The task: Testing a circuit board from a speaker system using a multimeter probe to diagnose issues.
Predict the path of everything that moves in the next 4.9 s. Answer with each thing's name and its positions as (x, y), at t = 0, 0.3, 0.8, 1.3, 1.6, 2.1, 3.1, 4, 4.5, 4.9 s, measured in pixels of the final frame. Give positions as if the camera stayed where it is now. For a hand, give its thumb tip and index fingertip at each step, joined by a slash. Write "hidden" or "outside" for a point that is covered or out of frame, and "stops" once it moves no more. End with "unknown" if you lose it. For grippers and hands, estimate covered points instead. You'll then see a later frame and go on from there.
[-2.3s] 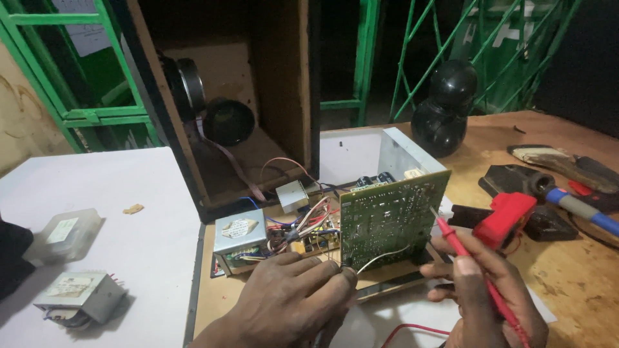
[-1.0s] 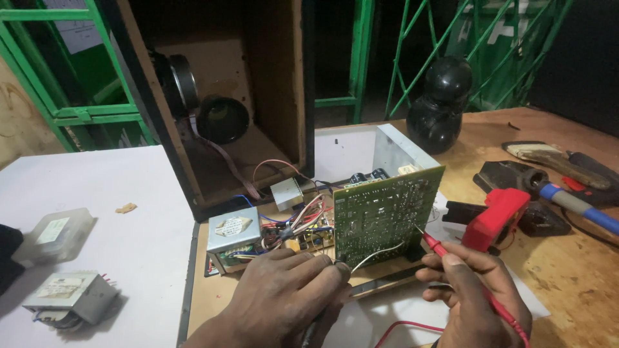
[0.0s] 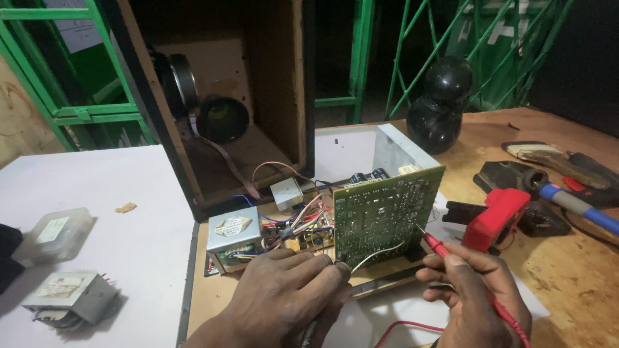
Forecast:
black multimeter probe: (321, 310) (321, 310) (320, 310) (320, 309) (322, 305) (324, 273) (321, 258) stops
left hand: (346, 284)/(340, 278) (344, 284)/(341, 279) (341, 282)/(338, 281) (342, 283)/(337, 280) (344, 285)/(335, 284) (347, 278)/(344, 243) (335, 265)/(340, 231) stops
right hand: (453, 257)/(449, 247) (451, 256)/(446, 246) (448, 257)/(445, 247) (448, 258)/(443, 247) (448, 258)/(443, 248) (451, 260)/(445, 252) (450, 262)/(445, 250) (450, 259)/(445, 250) (452, 267)/(448, 256) (439, 267)/(433, 260)

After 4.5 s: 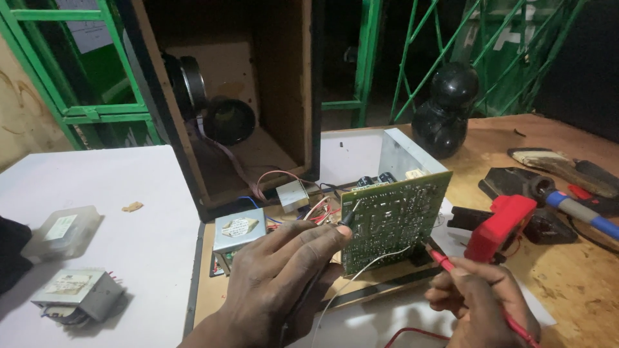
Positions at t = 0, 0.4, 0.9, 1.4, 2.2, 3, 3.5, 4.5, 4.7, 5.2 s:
red multimeter probe: (476, 291) (466, 290) (469, 290) (468, 290) (472, 294) (470, 292) (468, 293) (471, 276) (470, 277) (467, 272)
black multimeter probe: (325, 262) (325, 262) (325, 262) (325, 261) (325, 262) (326, 262) (325, 262) (324, 267) (334, 285) (336, 297)
left hand: (341, 266)/(345, 233) (340, 266)/(347, 234) (338, 266)/(347, 233) (338, 264)/(347, 233) (336, 264)/(347, 234) (336, 266)/(347, 234) (336, 265)/(346, 233) (338, 272)/(347, 239) (349, 289)/(359, 264) (357, 294)/(359, 280)
right hand: (458, 274)/(454, 262) (445, 273)/(438, 265) (448, 271)/(443, 262) (448, 271)/(439, 262) (453, 278)/(446, 269) (451, 273)/(442, 264) (448, 270)/(440, 264) (455, 255)/(444, 256) (454, 256)/(443, 255) (469, 266)/(444, 249)

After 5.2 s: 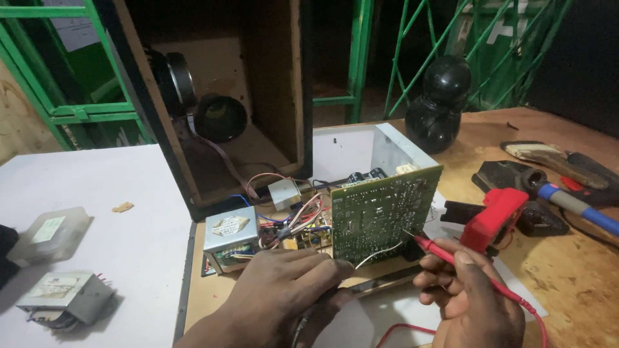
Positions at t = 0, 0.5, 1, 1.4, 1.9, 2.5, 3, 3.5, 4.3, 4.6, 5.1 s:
left hand: (349, 291)/(350, 276) (351, 289)/(359, 270) (343, 288)/(363, 266) stops
right hand: (462, 260)/(437, 244) (462, 256)/(439, 239) (457, 252)/(436, 238) (459, 253)/(436, 237) (474, 253)/(449, 233) stops

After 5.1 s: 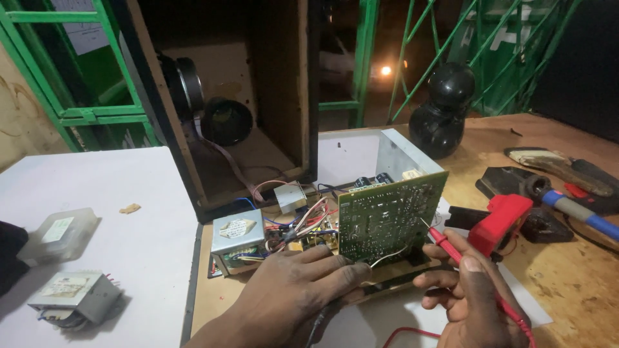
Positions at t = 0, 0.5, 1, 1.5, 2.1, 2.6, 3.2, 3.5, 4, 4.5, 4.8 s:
red multimeter probe: (471, 268) (452, 280) (436, 273) (434, 270) (443, 269) (456, 267) (457, 261) stops
black multimeter probe: (338, 297) (329, 278) (333, 271) (329, 272) (314, 278) (319, 276) (346, 269) (349, 264) stops
left hand: (353, 298)/(368, 268) (350, 278)/(356, 248) (350, 276)/(361, 242) (342, 279)/(356, 244) (334, 284)/(334, 257) (338, 282)/(345, 254) (359, 280)/(368, 243) (357, 273)/(370, 236) (355, 267)/(376, 236) stops
right hand: (474, 257)/(450, 236) (446, 269)/(425, 248) (429, 269)/(415, 237) (426, 266)/(416, 237) (422, 263)/(421, 231) (433, 257)/(419, 233) (463, 261)/(431, 236) (465, 256)/(443, 231) (465, 259)/(442, 233) stops

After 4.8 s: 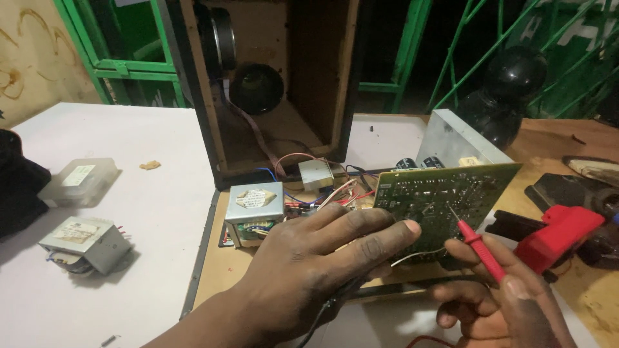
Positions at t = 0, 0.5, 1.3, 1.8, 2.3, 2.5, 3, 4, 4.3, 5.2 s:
red multimeter probe: (496, 272) (498, 271) (474, 266) (472, 271) (468, 272) (464, 273) (467, 277) (473, 265) stops
black multimeter probe: (378, 258) (380, 261) (366, 255) (366, 254) (363, 256) (363, 254) (367, 253) (414, 234) stops
left hand: (385, 264)/(411, 229) (388, 271)/(411, 233) (380, 263)/(399, 227) (382, 265)/(398, 227) (378, 266)/(396, 226) (382, 268)/(395, 226) (390, 258)/(398, 228) (441, 259)/(430, 230) (436, 257)/(433, 229) (428, 251)/(434, 228)
right hand: (508, 275)/(481, 235) (510, 271)/(458, 244) (487, 281)/(462, 236) (482, 284)/(461, 232) (477, 285)/(457, 237) (470, 286)/(454, 239) (461, 272)/(451, 239) (468, 261)/(458, 229) stops

